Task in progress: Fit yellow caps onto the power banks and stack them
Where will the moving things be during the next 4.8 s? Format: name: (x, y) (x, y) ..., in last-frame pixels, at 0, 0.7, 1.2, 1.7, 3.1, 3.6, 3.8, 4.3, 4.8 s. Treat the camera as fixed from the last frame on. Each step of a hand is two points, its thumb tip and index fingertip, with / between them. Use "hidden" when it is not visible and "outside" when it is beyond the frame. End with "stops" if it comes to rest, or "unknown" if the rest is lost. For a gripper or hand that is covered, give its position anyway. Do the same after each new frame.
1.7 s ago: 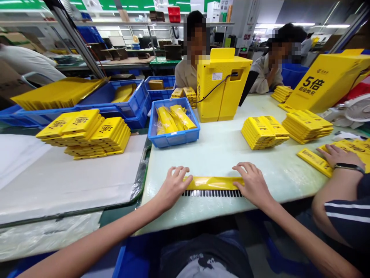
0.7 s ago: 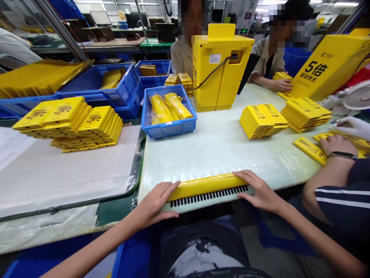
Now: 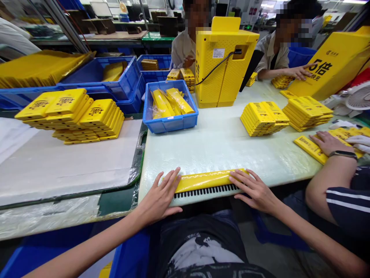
long sheet of yellow cap strips: (208, 182) (204, 181) (205, 184) (206, 187) (211, 148) stops
stack of seven yellow power banks: (103, 117) (103, 117) (103, 117) (103, 117) (103, 117) (104, 123) (105, 121) (111, 121) (127, 144)
left hand: (183, 208)/(182, 176) (183, 199)/(197, 185) (169, 208)/(182, 191) (161, 193)/(162, 175) (105, 144)/(92, 136) (115, 145)/(101, 139) (117, 144)/(104, 138) (116, 142)/(109, 136) (120, 156)/(115, 136)
right hand: (236, 192)/(230, 178) (216, 204)/(209, 182) (242, 193)/(232, 181) unknown

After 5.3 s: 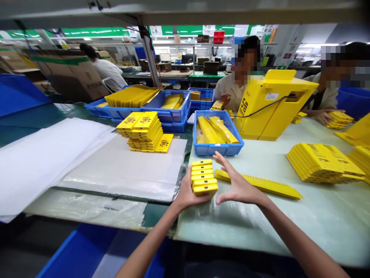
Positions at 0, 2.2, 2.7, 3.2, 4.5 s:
stack of seven yellow power banks: (203, 177) (209, 161) (219, 169) (216, 167) (220, 170)
left hand: (213, 196)/(205, 168) (219, 183)/(205, 148) (225, 189)/(212, 154) (222, 186)/(211, 151) (229, 187)/(208, 154)
right hand: (211, 204)/(210, 155) (204, 190)/(217, 140) (229, 170)/(221, 156) (226, 166)/(226, 171) (228, 142)/(233, 147)

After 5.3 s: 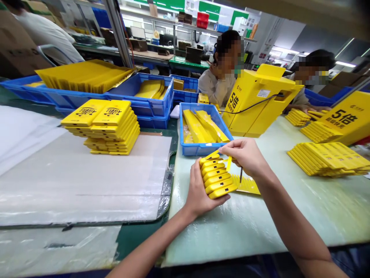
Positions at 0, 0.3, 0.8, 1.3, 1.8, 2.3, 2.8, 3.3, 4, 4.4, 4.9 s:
thin yellow cap strip: (229, 163) (226, 167) (228, 164) (216, 162) (212, 161) (211, 161) hidden hidden hidden hidden hidden
thin yellow cap strip: (241, 175) (238, 178) (243, 176) (247, 175) (244, 172) (242, 172) (251, 165) hidden hidden hidden (225, 160)
right hand: (218, 150)/(222, 156) (216, 153)/(218, 158) (216, 156)/(228, 160) (221, 154)/(220, 155) (218, 157)/(216, 157) (218, 156)/(217, 157) (220, 153)/(218, 151) (220, 165)/(222, 155) (219, 167)/(219, 156) (219, 166)/(216, 159) (227, 162)/(234, 149)

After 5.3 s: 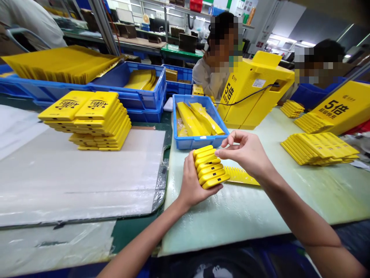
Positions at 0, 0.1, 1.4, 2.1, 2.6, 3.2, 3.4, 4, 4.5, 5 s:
thin yellow cap strip: hidden hidden hidden hidden hidden (238, 145) (227, 161) (215, 168) (214, 168) hidden
thin yellow cap strip: hidden hidden hidden hidden hidden (245, 156) (245, 176) (240, 185) (239, 184) (224, 170)
thin yellow cap strip: hidden hidden hidden hidden hidden (263, 160) (270, 183) (247, 187) (246, 185) (263, 182)
right hand: (209, 157)/(230, 148) (209, 159)/(230, 151) (210, 146)/(209, 148) (217, 151)/(222, 154) (222, 168)/(222, 168) (242, 147)/(245, 148) (234, 157)/(239, 158) (222, 163)/(225, 168) (222, 165)/(224, 169) (230, 164)/(233, 155)

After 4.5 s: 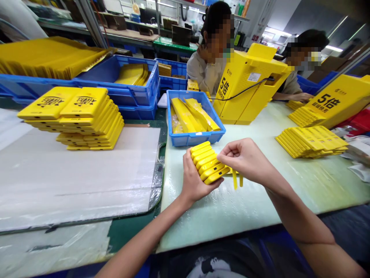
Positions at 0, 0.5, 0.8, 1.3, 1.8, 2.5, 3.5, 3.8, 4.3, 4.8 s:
thin yellow cap strip: (235, 179) (219, 166) (213, 170) (212, 170) hidden hidden hidden hidden hidden hidden
thin yellow cap strip: (241, 180) (257, 177) (247, 183) (247, 182) (246, 165) (214, 174) hidden hidden hidden hidden
right hand: (218, 161)/(219, 165) (225, 160)/(228, 151) (216, 164)/(221, 158) (216, 166)/(221, 161) (221, 153)/(230, 152) (212, 169)/(222, 162) (210, 172)/(216, 173) (207, 163)/(213, 167) (215, 159)/(217, 164) (219, 144)/(221, 150)

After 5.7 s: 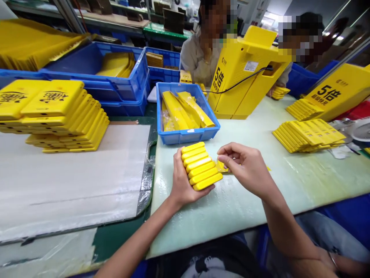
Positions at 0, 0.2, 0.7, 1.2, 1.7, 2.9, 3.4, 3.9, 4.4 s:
right hand: (218, 156)/(217, 161) (220, 157)/(218, 159) (221, 154)/(218, 160) (192, 160)/(192, 165) (203, 156)/(202, 159) (192, 145)/(194, 150) (197, 135)/(198, 139) (208, 129)/(208, 134) (208, 123)/(208, 127)

